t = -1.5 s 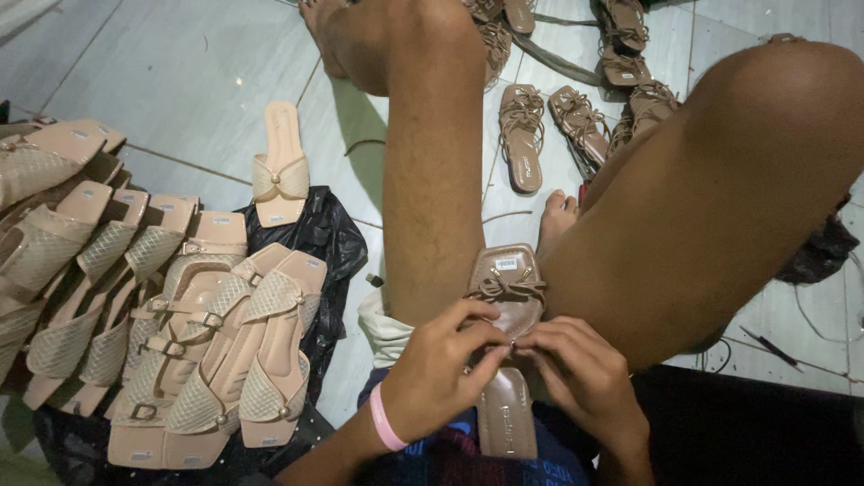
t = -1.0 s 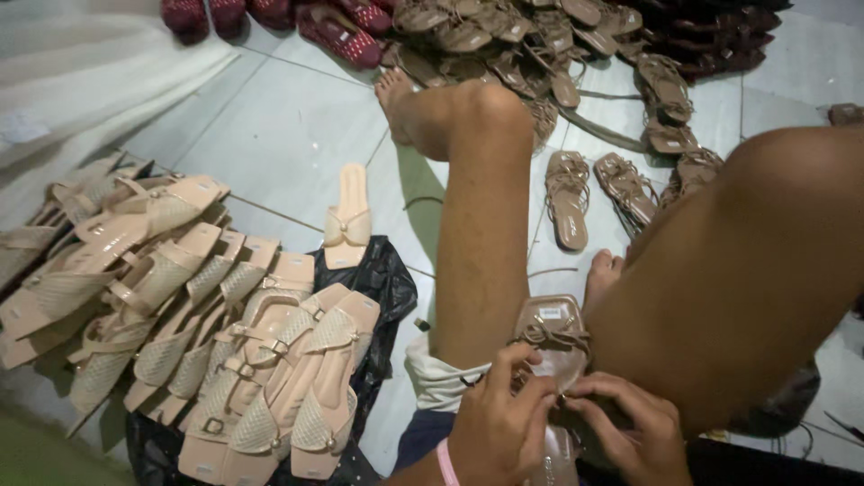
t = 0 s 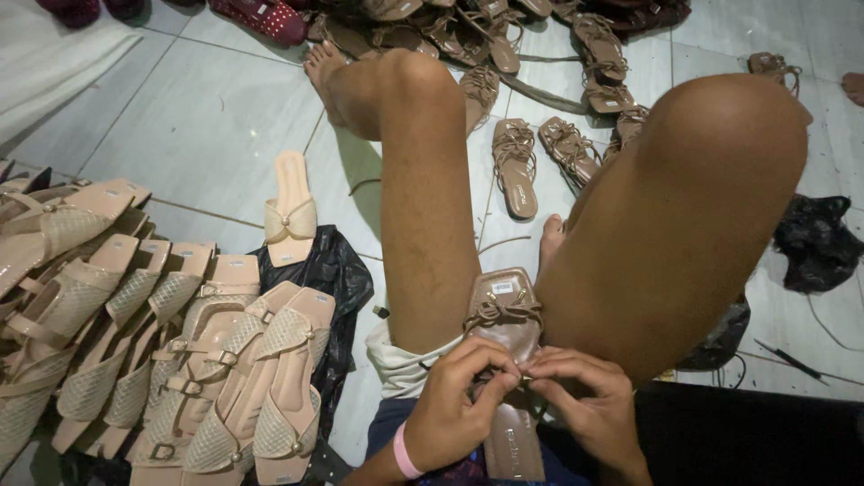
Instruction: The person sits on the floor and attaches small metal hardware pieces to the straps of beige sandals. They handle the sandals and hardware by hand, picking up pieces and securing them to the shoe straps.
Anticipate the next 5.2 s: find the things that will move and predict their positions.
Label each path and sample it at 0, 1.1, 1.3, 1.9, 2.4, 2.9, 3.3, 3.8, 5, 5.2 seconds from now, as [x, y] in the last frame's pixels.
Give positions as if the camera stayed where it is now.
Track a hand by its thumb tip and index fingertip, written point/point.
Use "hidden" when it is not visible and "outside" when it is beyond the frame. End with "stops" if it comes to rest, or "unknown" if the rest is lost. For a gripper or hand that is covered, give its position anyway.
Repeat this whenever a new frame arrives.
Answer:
left hand: [510, 377]/[512, 371] [520, 391]/[519, 383] [520, 390]/[519, 383] [513, 384]/[516, 373] [519, 390]/[519, 376] [524, 396]/[521, 383] [524, 402]/[525, 365] [506, 394]/[518, 374] [494, 403]/[519, 388] [490, 405]/[518, 392]
right hand: [534, 381]/[534, 370] [544, 390]/[542, 383] [542, 391]/[541, 384] [546, 392]/[538, 372] [551, 397]/[540, 373] [553, 400]/[545, 379] [548, 380]/[543, 363] [546, 383]/[539, 368] [544, 395]/[538, 391] [545, 397]/[538, 393]

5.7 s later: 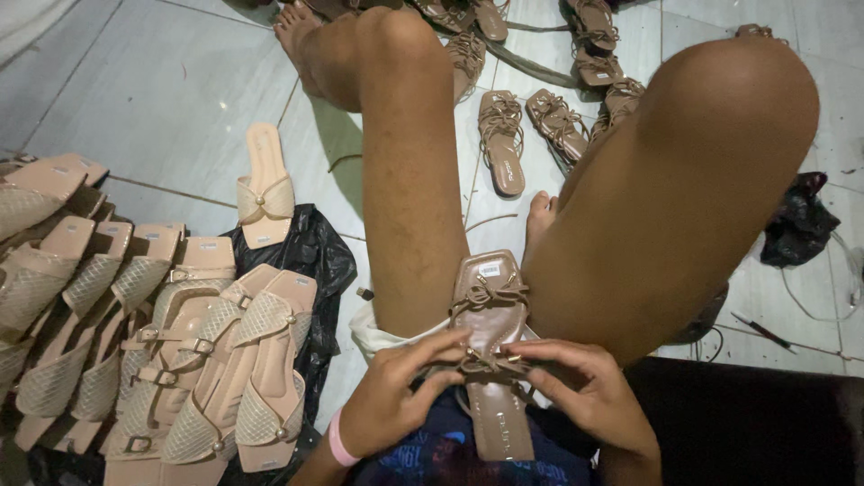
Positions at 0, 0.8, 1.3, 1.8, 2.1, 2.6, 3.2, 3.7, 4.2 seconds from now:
left hand: [461, 376]/[471, 333] [473, 376]/[487, 324] [487, 388]/[509, 363] [494, 395]/[507, 373] [492, 397]/[507, 370] [492, 398]/[506, 369] [489, 389]/[498, 367] [474, 396]/[487, 342] [500, 296]/[499, 276]
right hand: [530, 375]/[515, 353] [529, 376]/[518, 357] [518, 359]/[513, 353] [523, 378]/[514, 366] [519, 362]/[515, 368] [523, 369]/[511, 355] [524, 356]/[520, 351] [546, 353]/[517, 332] [624, 359]/[565, 317]

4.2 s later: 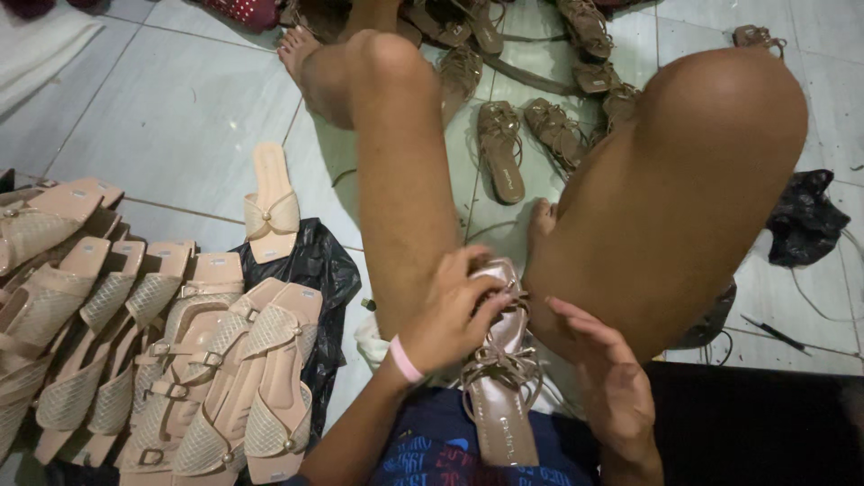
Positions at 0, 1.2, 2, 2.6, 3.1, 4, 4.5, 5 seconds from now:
tan sandal with bow straps: [501, 360] [494, 367] [496, 366] [493, 367] [491, 369] [473, 346] [461, 312] [500, 265]
left hand: [502, 303]/[501, 283] [493, 320]/[500, 303] [492, 308]/[498, 303] [488, 319]/[491, 294] [489, 318]/[490, 298] [432, 328]/[430, 297] [425, 304]/[424, 277] [429, 288]/[423, 262]
right hand: [627, 363]/[568, 322] [519, 303]/[516, 289] [516, 303]/[509, 292] [516, 303]/[508, 279] [514, 302]/[504, 275] [529, 394]/[533, 341] [488, 308]/[493, 267] [512, 262]/[550, 212]

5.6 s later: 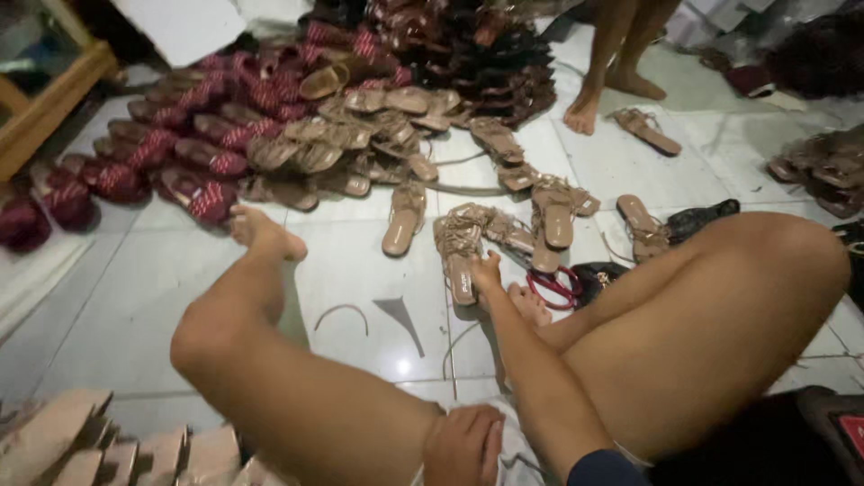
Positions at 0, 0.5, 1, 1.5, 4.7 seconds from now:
left hand: [504, 416]/[504, 406] [506, 418]/[504, 408] [502, 427]/[498, 421] [498, 365]/[484, 358] [345, 101]/[311, 112]
right hand: [463, 221]/[496, 212] [367, 200]/[364, 193] [400, 263]/[404, 260] [673, 161]/[702, 95] [504, 257]/[518, 253]

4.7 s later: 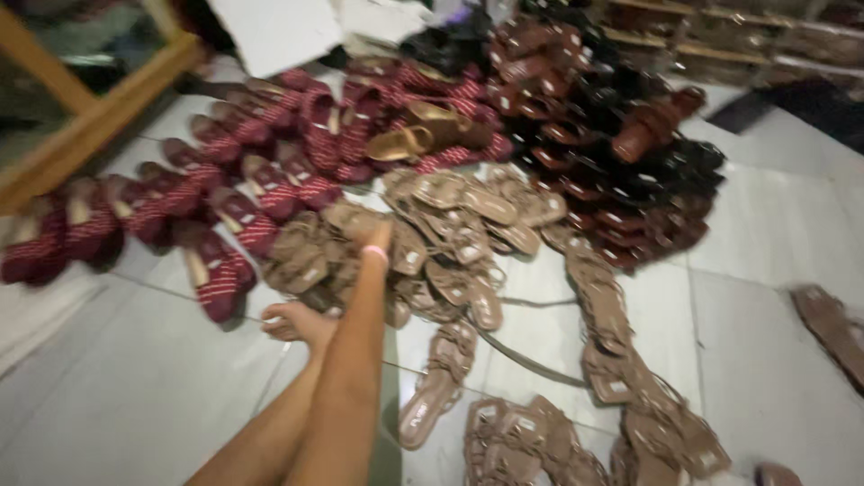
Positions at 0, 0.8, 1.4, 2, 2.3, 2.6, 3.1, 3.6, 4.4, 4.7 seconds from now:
tan sandal with bow straps: [387, 240] [377, 357] outside outside outside outside outside outside outside outside
tan sandal with bow straps: [365, 225] [336, 318] outside outside outside outside outside stops
left hand: [407, 208]/[365, 202] [368, 323]/[342, 281] outside outside outside outside outside outside outside outside
right hand: [556, 456]/[576, 451] outside/[562, 478] outside outside outside outside outside outside outside outside

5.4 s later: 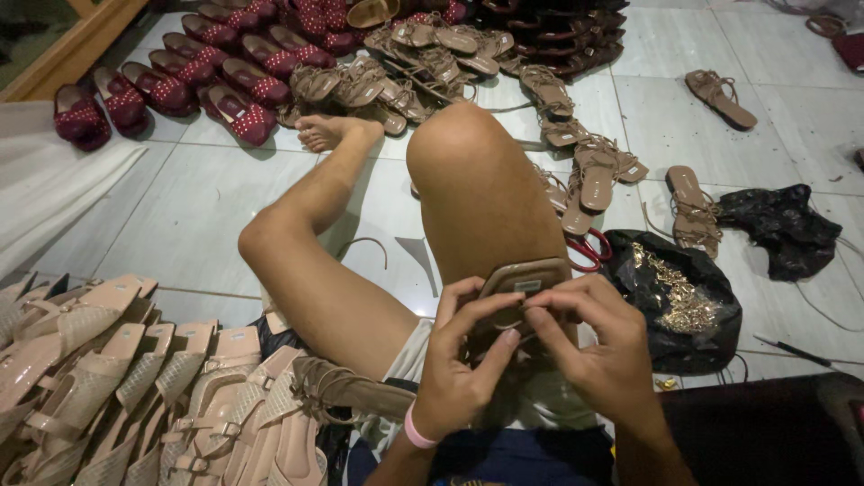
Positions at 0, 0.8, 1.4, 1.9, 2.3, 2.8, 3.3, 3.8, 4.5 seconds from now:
tan sandal with bow straps: [517, 331] [509, 336] [500, 338] [498, 339] [493, 340] [496, 341] stops
left hand: [514, 339]/[515, 300] [503, 324]/[509, 304] [494, 326]/[502, 307] [495, 333]/[504, 307] [490, 317]/[489, 305] [493, 325]/[499, 301] [492, 326]/[496, 308] [501, 320]/[499, 304] [500, 320]/[503, 309]
right hand: [533, 315]/[537, 300] [533, 320]/[538, 299] [516, 314]/[524, 304] [510, 309]/[514, 301] [504, 317]/[512, 309] [510, 317]/[512, 306] [515, 325]/[517, 310] stops

